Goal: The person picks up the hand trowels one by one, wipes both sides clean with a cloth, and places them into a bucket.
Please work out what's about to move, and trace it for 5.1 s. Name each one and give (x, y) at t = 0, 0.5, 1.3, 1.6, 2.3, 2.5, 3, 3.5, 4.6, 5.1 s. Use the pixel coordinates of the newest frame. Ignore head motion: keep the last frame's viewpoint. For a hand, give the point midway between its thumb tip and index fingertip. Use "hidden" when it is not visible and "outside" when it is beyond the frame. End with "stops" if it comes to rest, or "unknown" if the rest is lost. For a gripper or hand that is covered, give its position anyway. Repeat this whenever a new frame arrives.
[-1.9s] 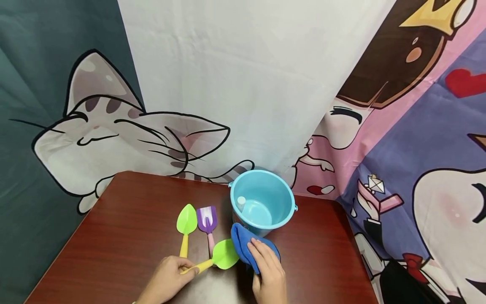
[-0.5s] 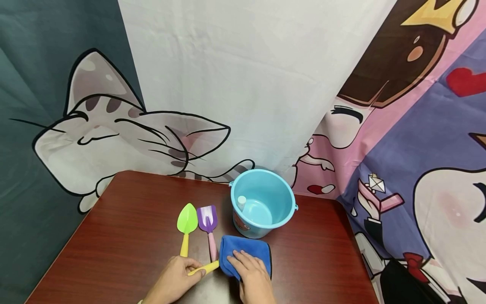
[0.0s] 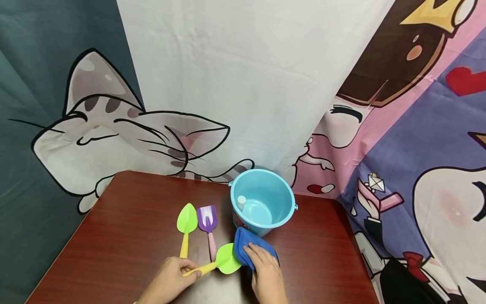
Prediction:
green trowel with yellow handle: (218, 263) (215, 261) (215, 253) (216, 256) (215, 259) (209, 261) (208, 263) (219, 259) stops
blue cloth: (253, 248) (256, 247) (256, 246) (253, 244) (239, 252) (234, 255) (236, 255) (247, 249) (240, 252) (241, 254)
left hand: (199, 275) (195, 273) (201, 263) (201, 266) (204, 266) (205, 265) (206, 266) (203, 267) (207, 268) (207, 267)
right hand: (250, 260) (264, 253) (266, 254) (262, 255) (239, 261) (229, 265) (226, 268) (244, 260) (238, 262) (235, 266)

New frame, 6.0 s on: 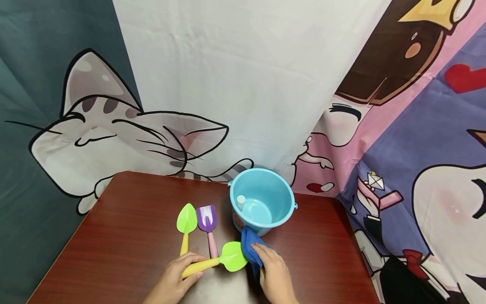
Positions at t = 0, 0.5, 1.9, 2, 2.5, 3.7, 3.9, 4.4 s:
green trowel with yellow handle: (219, 261) (208, 250) (239, 187) (236, 189) (240, 190) (258, 212) stops
left hand: (204, 269) (190, 260) (231, 188) (232, 189) (239, 191) (181, 217) (175, 230) (179, 246)
right hand: (257, 257) (266, 257) (266, 263) (266, 263) (266, 263) (267, 259) stops

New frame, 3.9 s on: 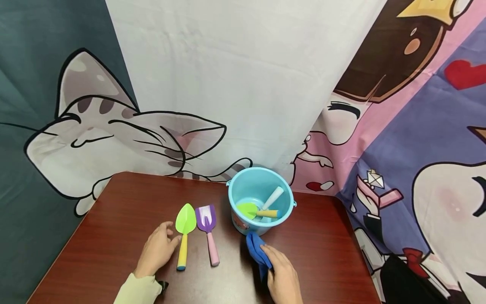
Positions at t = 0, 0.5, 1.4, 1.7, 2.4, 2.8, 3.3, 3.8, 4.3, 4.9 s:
green trowel with yellow handle: (185, 235) (185, 235) (187, 232) (181, 232) (200, 241) (211, 251) (217, 260) (221, 260) (225, 260) (220, 258)
blue cloth: (259, 253) (260, 253) (260, 252) (260, 252) (258, 245) (252, 246) (244, 255) (245, 257) (259, 249) (246, 248)
left hand: (174, 231) (177, 246) (182, 247) (177, 245) (188, 259) (201, 268) (211, 269) (212, 270) (208, 274) (207, 272)
right hand: (266, 259) (266, 259) (267, 259) (267, 259) (263, 255) (254, 255) (234, 267) (231, 270) (250, 256) (244, 260)

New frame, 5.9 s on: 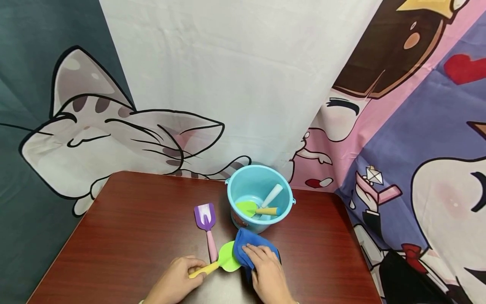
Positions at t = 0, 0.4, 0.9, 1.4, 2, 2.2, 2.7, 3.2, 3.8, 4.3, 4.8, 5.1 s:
green trowel with yellow handle: (219, 263) (216, 260) (219, 262) (216, 265) (221, 265) (219, 263) (219, 260) (221, 264) (219, 264) (213, 259) (210, 228) (225, 210)
blue cloth: (254, 250) (256, 245) (247, 245) (242, 254) (246, 254) (251, 250) (249, 246) (244, 254) (249, 253) (258, 251) stops
left hand: (204, 274) (201, 272) (204, 274) (209, 271) (208, 274) (206, 273) (206, 270) (212, 272) (206, 273) (196, 269) (191, 240) (209, 220)
right hand: (248, 259) (258, 252) (247, 257) (234, 266) (244, 262) (252, 256) (255, 252) (237, 264) (248, 261) (261, 256) (265, 258) (265, 259)

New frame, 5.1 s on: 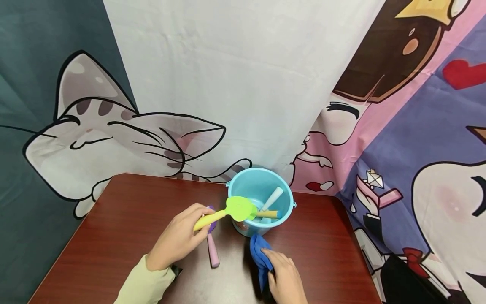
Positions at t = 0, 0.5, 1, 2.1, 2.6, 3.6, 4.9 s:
green trowel with yellow handle: (226, 212) (238, 206) (241, 204) (256, 215) stops
purple shovel with pink handle: (210, 234) (210, 234) (210, 234) (210, 234) (210, 234) (208, 231) (196, 227)
left hand: (210, 222) (229, 210) (238, 204) (224, 206) (200, 226) (213, 252) (193, 248)

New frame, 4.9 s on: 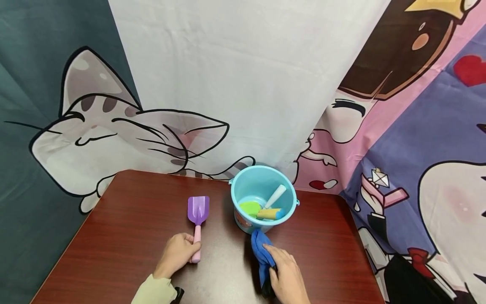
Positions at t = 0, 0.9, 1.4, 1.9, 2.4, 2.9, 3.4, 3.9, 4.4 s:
purple shovel with pink handle: (198, 226) (213, 256) (216, 264) (215, 255) (218, 256) (219, 257) (210, 249) (214, 253) (212, 258)
blue cloth: (262, 253) (260, 251) (257, 248) (250, 248) (247, 253) (248, 255) (255, 248) (243, 246) (241, 254)
left hand: (196, 245) (193, 272) (199, 269) (202, 262) (207, 261) (205, 260) (194, 255) (201, 257) (206, 259)
right hand: (267, 258) (265, 257) (262, 257) (250, 258) (232, 268) (238, 265) (259, 253) (249, 256) (230, 268)

